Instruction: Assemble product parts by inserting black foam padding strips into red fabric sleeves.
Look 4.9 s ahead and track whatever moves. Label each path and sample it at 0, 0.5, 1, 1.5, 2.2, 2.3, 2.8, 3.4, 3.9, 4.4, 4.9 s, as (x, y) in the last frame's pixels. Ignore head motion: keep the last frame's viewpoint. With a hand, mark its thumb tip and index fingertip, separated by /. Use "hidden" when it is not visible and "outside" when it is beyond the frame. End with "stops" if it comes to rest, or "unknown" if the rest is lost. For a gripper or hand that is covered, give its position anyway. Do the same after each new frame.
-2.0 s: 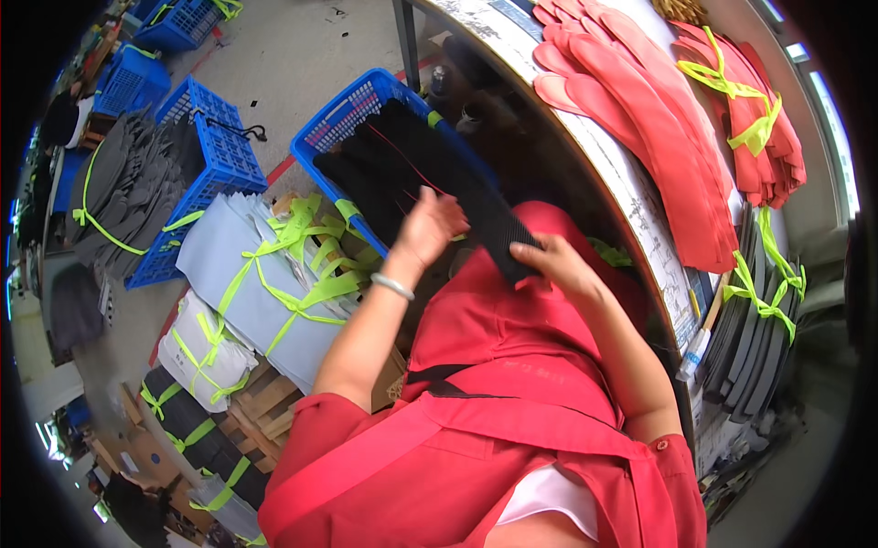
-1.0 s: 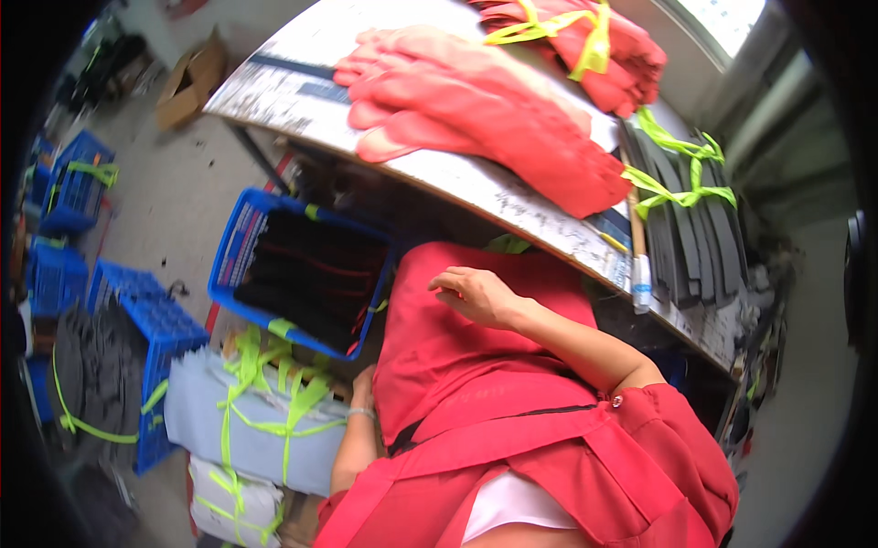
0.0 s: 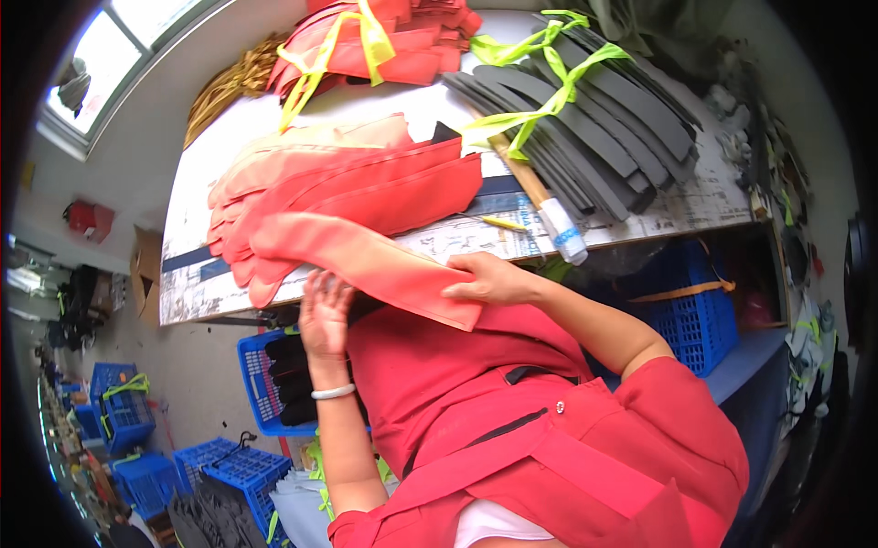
red and black fabric sleeve: (368, 260) (405, 294) (394, 292) (395, 259) (405, 339) (413, 339) (298, 310) (303, 319) (358, 315) (366, 318) (365, 322)
dark gray foam strip: hidden hidden (606, 165) (408, 300) (401, 318) (402, 320) (398, 354) (395, 362) (431, 378) (433, 381) (423, 386)
left hand: (303, 287)/(315, 270) (306, 265)/(315, 258) (282, 274)/(296, 262) (265, 274)/(283, 259) (271, 321)/(274, 307) (272, 326)/(278, 311) (268, 349)/(284, 323) (279, 359)/(301, 329) (325, 359)/(335, 348) (332, 369)/(340, 365) (333, 374)/(341, 366)
right hand: (447, 296)/(448, 283) (563, 262)/(556, 243) (646, 202)/(653, 185) (526, 376)/(503, 361) (315, 333)/(335, 328) (309, 344)/(333, 332) (317, 338)/(322, 320) (314, 341)/(325, 319) (335, 377)/(349, 354) (340, 383)/(354, 367) (341, 391)/(354, 382)

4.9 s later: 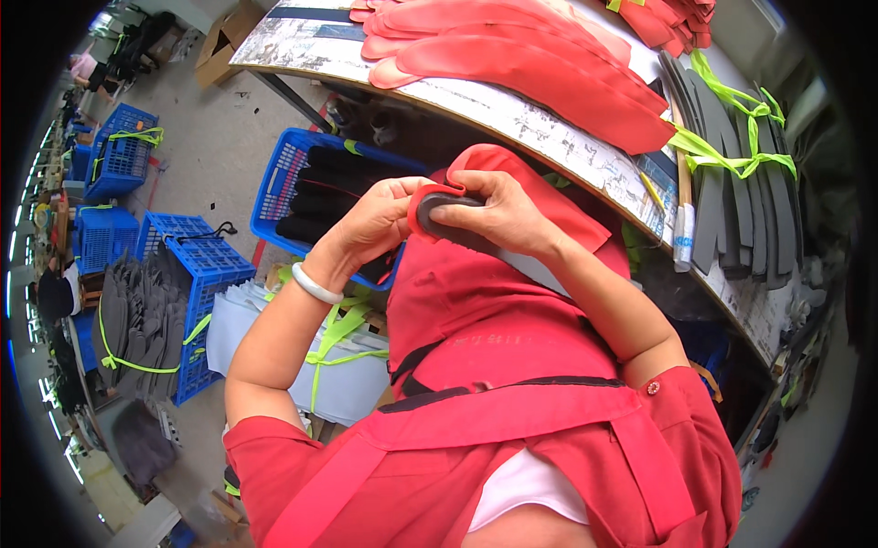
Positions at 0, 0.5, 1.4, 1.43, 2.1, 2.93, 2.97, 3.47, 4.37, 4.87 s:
red and black fabric sleeve: (510, 166) (455, 156) (394, 128) (399, 131) (393, 150) (406, 161) (403, 158) (395, 157) (407, 149) (402, 145)
dark gray foam strip: (528, 267) (527, 268) (531, 259) (533, 258) (544, 295) (559, 273) (555, 271) (541, 288) (527, 270) (476, 224)
left hand: (433, 193)/(446, 191) (442, 186)/(443, 174) (441, 131)/(468, 114) (451, 135)/(478, 123) (427, 138)/(448, 134) (450, 159)/(457, 160) (451, 158)/(459, 159) (456, 167)/(462, 158) (453, 160)/(468, 158) (454, 166)/(460, 158)
right hand: (434, 216)/(451, 215) (457, 197)/(468, 198) (467, 141)/(476, 77) (467, 140)/(480, 78) (469, 225)/(443, 176) (481, 217)/(458, 190) (480, 215)/(457, 188) (475, 221)/(458, 198) (476, 223)/(462, 197) (489, 240)/(464, 199)

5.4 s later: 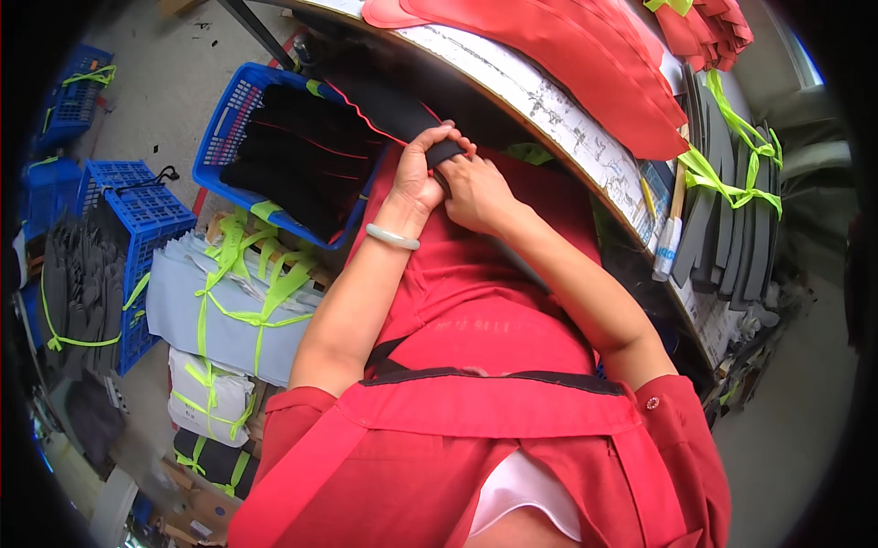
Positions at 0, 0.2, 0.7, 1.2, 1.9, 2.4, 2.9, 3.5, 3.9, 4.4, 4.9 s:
red and black fabric sleeve: (391, 108) (389, 97) (390, 107) (401, 104) (400, 96) (403, 100) (421, 111) (418, 111) (435, 132) (429, 118) (422, 115)
dark gray foam strip: (508, 253) (453, 184) (502, 253) (456, 189) (451, 187) (448, 177) (456, 197) (447, 185) (457, 193) (458, 200) (441, 176)
left hand: (444, 125)/(449, 122) (443, 124)/(451, 120) (438, 124)/(442, 119) (448, 127)/(455, 124) (443, 121)/(452, 124) (450, 124)/(458, 120) (450, 123)/(456, 122) (440, 115)/(456, 122) (428, 111)/(465, 124) (449, 122)/(463, 126) (449, 124)/(456, 122)
right hand: (458, 194)/(439, 164) (467, 203)/(445, 166) (457, 193)/(437, 168) (467, 201)/(447, 169) (467, 204)/(449, 174) (459, 189)/(454, 172) (464, 207)/(455, 172) (459, 205)/(453, 179) (467, 207)/(454, 171) (481, 207)/(460, 179) (461, 172)/(450, 162)

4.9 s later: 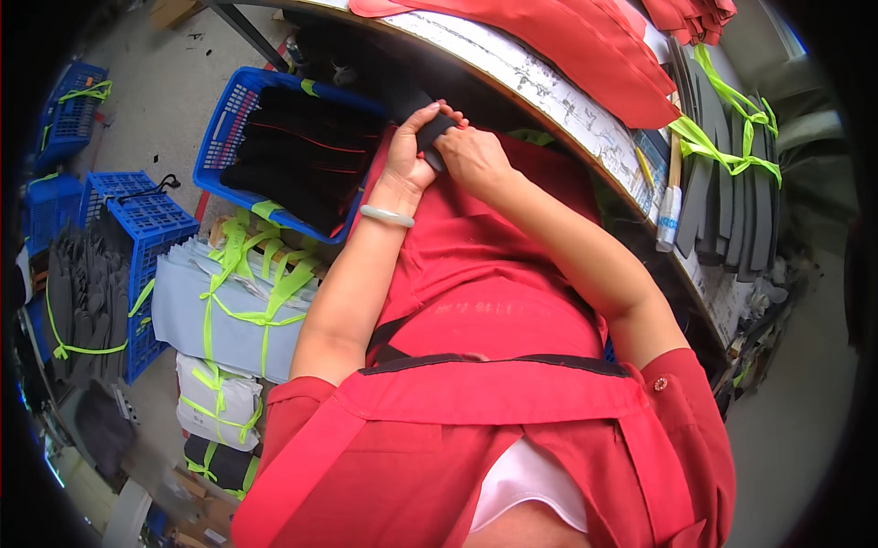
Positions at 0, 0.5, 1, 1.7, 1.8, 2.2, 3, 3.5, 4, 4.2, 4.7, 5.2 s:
red and black fabric sleeve: (412, 100) (400, 92) (367, 75) (438, 65) (514, 27) (448, 53) (317, 124) (305, 106) (292, 143) (289, 122) (315, 127) (313, 119)
left hand: (439, 107)/(446, 105) (421, 103)/(442, 104) (416, 115)/(424, 110) (473, 205)/(483, 221) (478, 248)/(477, 277) (455, 195)/(457, 223) (381, 151)/(397, 146) (386, 149)/(398, 139) (380, 175)/(375, 163) (393, 175)/(387, 162) (418, 196)/(415, 181) (445, 210)/(442, 200)
right hand: (454, 154)/(443, 145) (463, 162)/(438, 147) (440, 166)/(430, 162) (428, 63)/(416, 74) (479, 15)/(466, 28) (436, 53)/(426, 59) (434, 175)/(441, 162) (427, 188)/(421, 180) (460, 181)/(466, 191) (434, 163)/(431, 184) (427, 203)/(434, 204) (424, 171)/(431, 179)

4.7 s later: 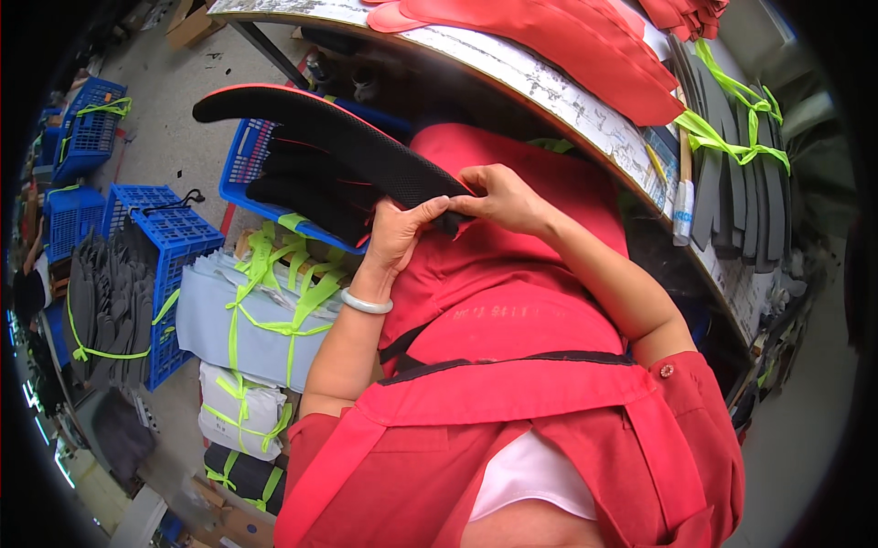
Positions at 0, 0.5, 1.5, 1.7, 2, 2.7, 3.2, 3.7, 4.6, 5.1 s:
red and black fabric sleeve: (343, 134) (341, 126) (328, 151) (293, 138) (419, 265) (420, 275) (434, 274) (446, 261) (441, 261) (466, 250)
left hand: (444, 198)/(440, 184) (470, 211)/(466, 201) (303, 100)/(300, 99) (313, 95)/(307, 87) (456, 225)/(461, 209) (485, 203)/(477, 207) (494, 202)/(489, 208) (505, 199)/(502, 198) (496, 194)/(498, 196) (500, 186)/(496, 186)
right hand: (452, 205)/(459, 206) (449, 173)/(455, 182) (456, 233)/(468, 226) (465, 188)/(463, 173) (437, 130)/(443, 116) (473, 166)/(473, 171) (487, 152)/(480, 172) (504, 158)/(501, 177) (508, 161)/(502, 171) (642, 144)/(647, 148)

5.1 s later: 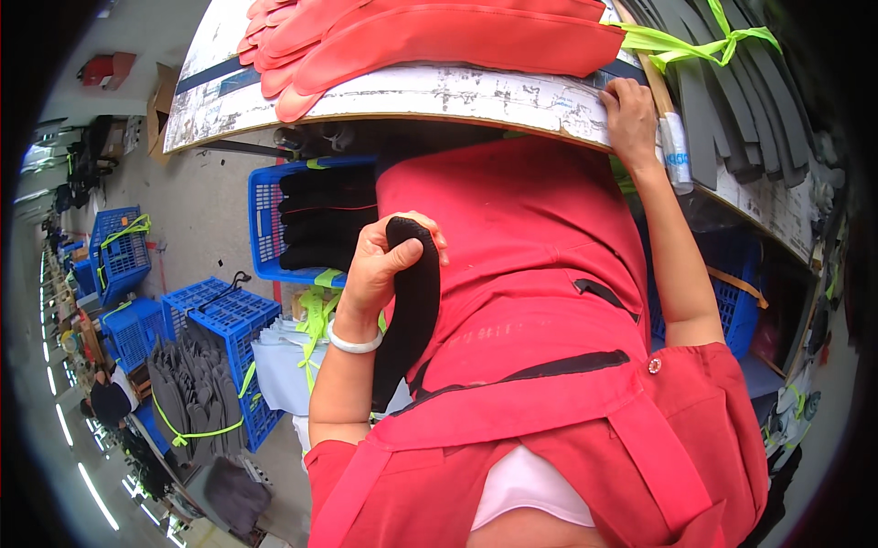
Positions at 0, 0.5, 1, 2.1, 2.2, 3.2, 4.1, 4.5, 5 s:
yellow-handled needle tool: (617, 107) (447, 240) (441, 243) (450, 253) (447, 254) (456, 263) (455, 269) (443, 267) (444, 269)
left hand: (419, 246)/(429, 236) (413, 251)/(417, 239) (419, 261)/(425, 252) (416, 260)/(418, 246) (416, 260)/(420, 246) (447, 269)/(450, 258) (426, 268)/(433, 251) stops
right hand: (602, 92)/(609, 93) (464, 246)/(449, 236) (454, 248)/(448, 240) (457, 248)/(455, 255) (457, 250)/(454, 255) (461, 260)/(464, 271) (468, 272)/(468, 270) (456, 266)/(454, 271) (455, 273)/(453, 280)

